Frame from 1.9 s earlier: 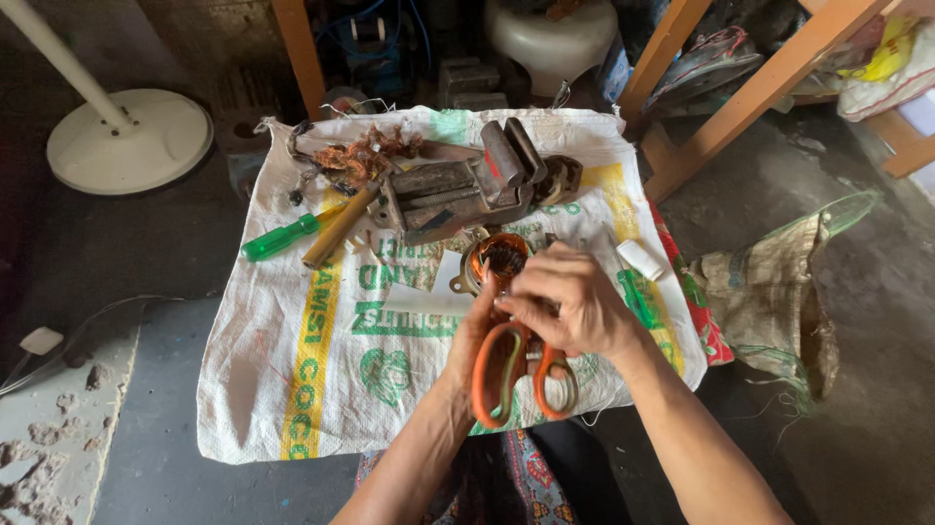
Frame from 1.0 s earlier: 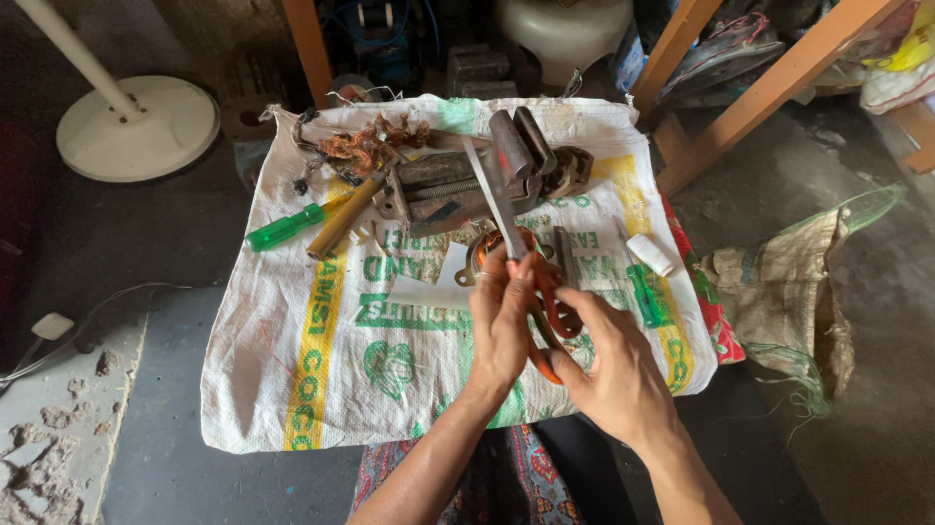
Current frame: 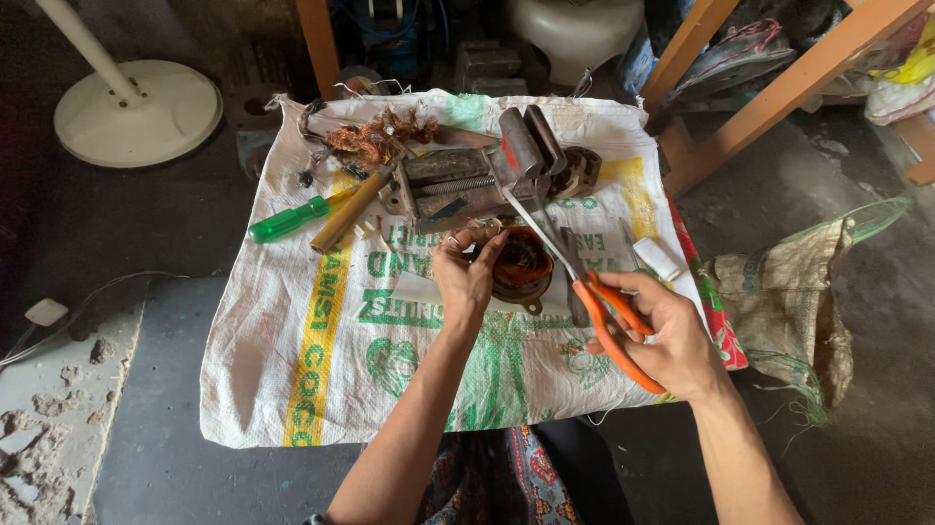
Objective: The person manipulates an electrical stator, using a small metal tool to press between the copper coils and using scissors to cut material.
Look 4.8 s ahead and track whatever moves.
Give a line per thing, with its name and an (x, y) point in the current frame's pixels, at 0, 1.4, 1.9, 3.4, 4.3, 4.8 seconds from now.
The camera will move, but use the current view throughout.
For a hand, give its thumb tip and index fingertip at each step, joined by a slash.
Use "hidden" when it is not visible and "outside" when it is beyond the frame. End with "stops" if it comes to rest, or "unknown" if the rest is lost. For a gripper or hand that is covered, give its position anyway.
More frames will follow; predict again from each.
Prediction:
orange-handled scissors: (579, 281) (542, 273) (543, 271) (567, 298) stops
right hand: (598, 337)/(597, 279) (566, 320)/(562, 268) (563, 313)/(555, 263) (510, 241)/(502, 226) (504, 224)/(508, 219) (555, 199)/(547, 196)

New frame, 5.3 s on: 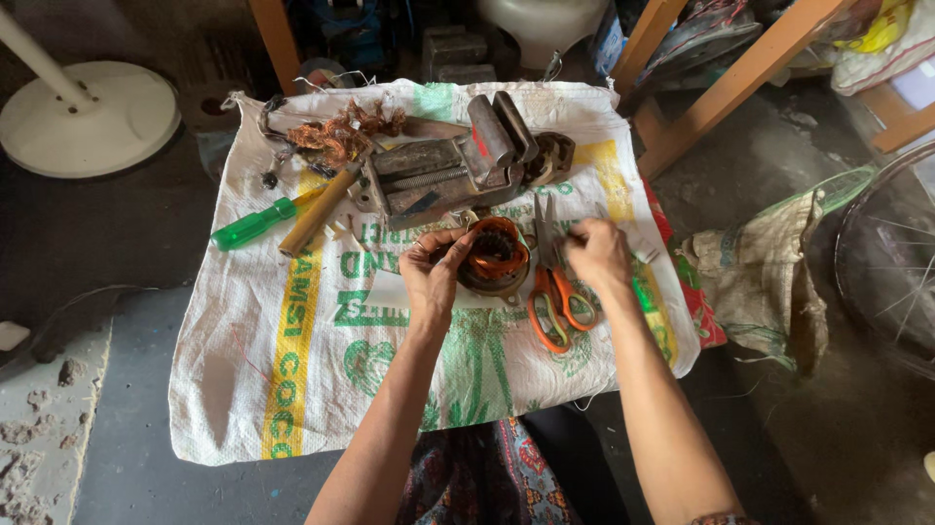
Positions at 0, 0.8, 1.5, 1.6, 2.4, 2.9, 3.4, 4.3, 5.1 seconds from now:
orange-handled scissors: (551, 276) (576, 287) (568, 276) (567, 276) (570, 279) (567, 281) (552, 272) stops
flat grey metal file: (541, 241) (541, 241) (537, 259) (535, 258) (536, 258) (532, 260) (418, 221) (382, 219) (402, 230)
right hand: (569, 249)/(569, 240) (567, 247)/(591, 217) (565, 252)/(576, 246) (565, 252)/(574, 249) (560, 254)/(574, 250) (562, 249)/(573, 250) (504, 212)/(508, 210) (472, 212)/(479, 208) (470, 219)/(478, 214)

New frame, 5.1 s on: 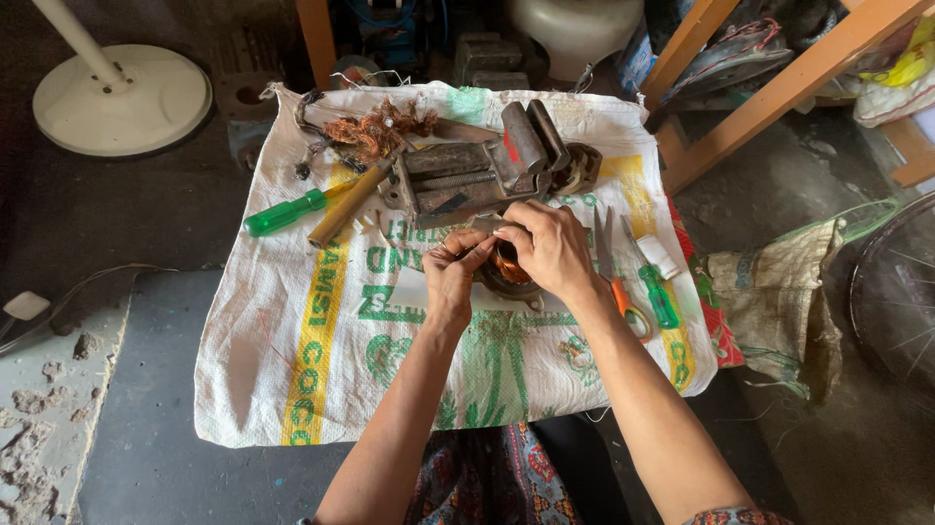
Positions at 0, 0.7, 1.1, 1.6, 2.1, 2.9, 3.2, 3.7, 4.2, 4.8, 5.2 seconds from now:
flat grey metal file: (494, 223) (501, 212) (503, 210) (500, 227) (498, 226) (514, 209) (494, 226) (495, 222) (583, 206) (590, 262) (590, 262)
left hand: (490, 245)/(487, 237) (490, 246)/(488, 235) (490, 246)/(488, 236) (491, 246)/(489, 236) (492, 247)/(490, 237) (494, 246)/(490, 237) (493, 244)/(489, 240) (492, 246)/(486, 235) (481, 251)/(473, 221) (488, 276)/(485, 246) (496, 282)/(486, 240)
right hand: (503, 223)/(512, 219) (512, 219)/(520, 218) (512, 215)/(522, 211) (492, 245)/(488, 203) (487, 243)/(488, 213) (498, 223)/(504, 195) (505, 231)/(508, 220) (510, 226)/(516, 222) (593, 214)/(594, 202) (504, 241)/(496, 226) (504, 239)/(493, 227)

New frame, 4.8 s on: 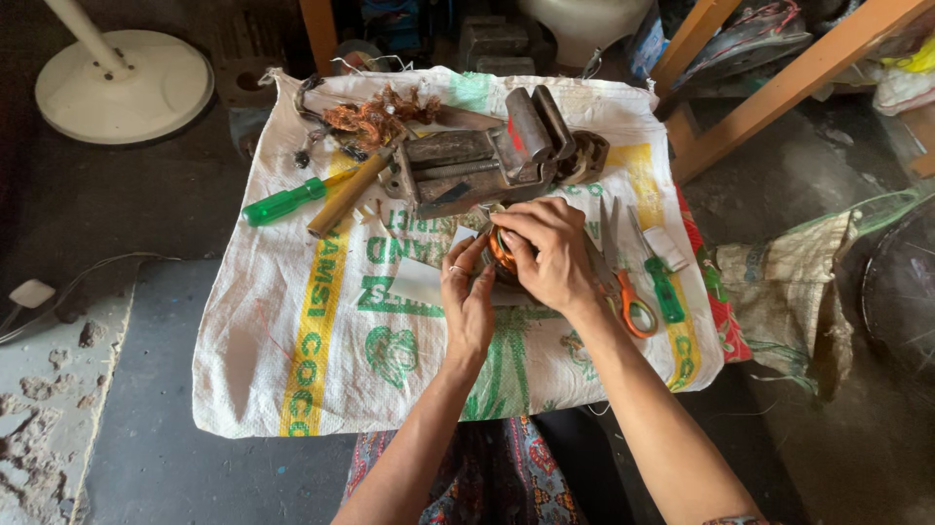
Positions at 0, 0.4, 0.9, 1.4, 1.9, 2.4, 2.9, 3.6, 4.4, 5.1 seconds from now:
left hand: (488, 267)/(485, 236) (496, 273)/(486, 230) (491, 276)/(486, 231) (490, 277)/(485, 233) (490, 282)/(487, 234) (498, 281)/(486, 235) (495, 279)/(481, 235) (494, 274)/(487, 233) (486, 283)/(488, 230) (489, 237)/(482, 234)
right hand: (505, 231)/(496, 216) (504, 230)/(494, 217) (496, 226)/(494, 214) (491, 230)/(496, 223) (492, 236)/(499, 228) (492, 236)/(496, 230) (507, 237)/(498, 230) (513, 250)/(499, 235) (501, 253)/(496, 243) (578, 253)/(577, 235)

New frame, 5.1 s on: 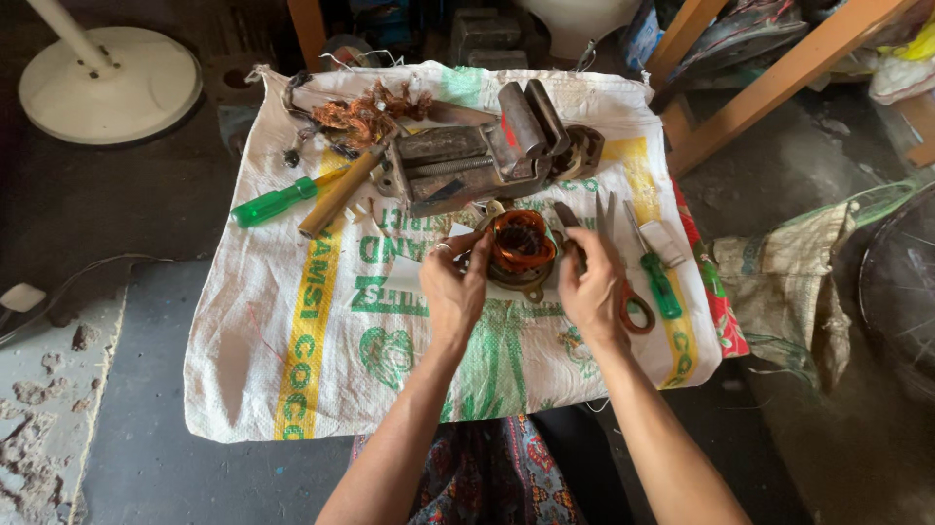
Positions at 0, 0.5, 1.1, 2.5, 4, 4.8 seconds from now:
left hand: (484, 235)/(478, 231) (490, 235)/(487, 228) (486, 237)/(485, 230) (488, 236)/(489, 224) (491, 277)/(490, 233) (464, 254)/(482, 237)

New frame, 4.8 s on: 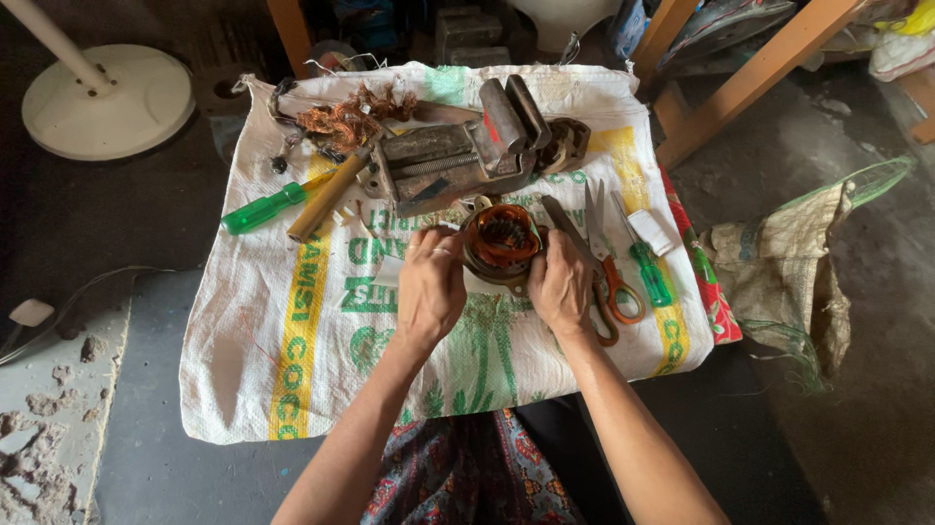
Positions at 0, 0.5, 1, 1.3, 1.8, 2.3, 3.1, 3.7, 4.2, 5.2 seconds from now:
left hand: (448, 255)/(466, 238) (473, 222)/(451, 235) (476, 224)/(474, 235) (479, 225)/(470, 237) (450, 284)/(449, 252) (431, 286)/(417, 245) (390, 264)/(410, 225) (406, 286)/(419, 243) (398, 269)/(417, 233) (520, 294)/(518, 261)
right hand: (546, 256)/(551, 232) (547, 252)/(548, 245) (548, 254)/(547, 241) (548, 254)/(547, 241) (578, 225)/(566, 205) (569, 255)/(563, 229) (542, 321)/(541, 284) (560, 269)/(561, 223) (563, 279)/(562, 232) (550, 315)/(494, 261)

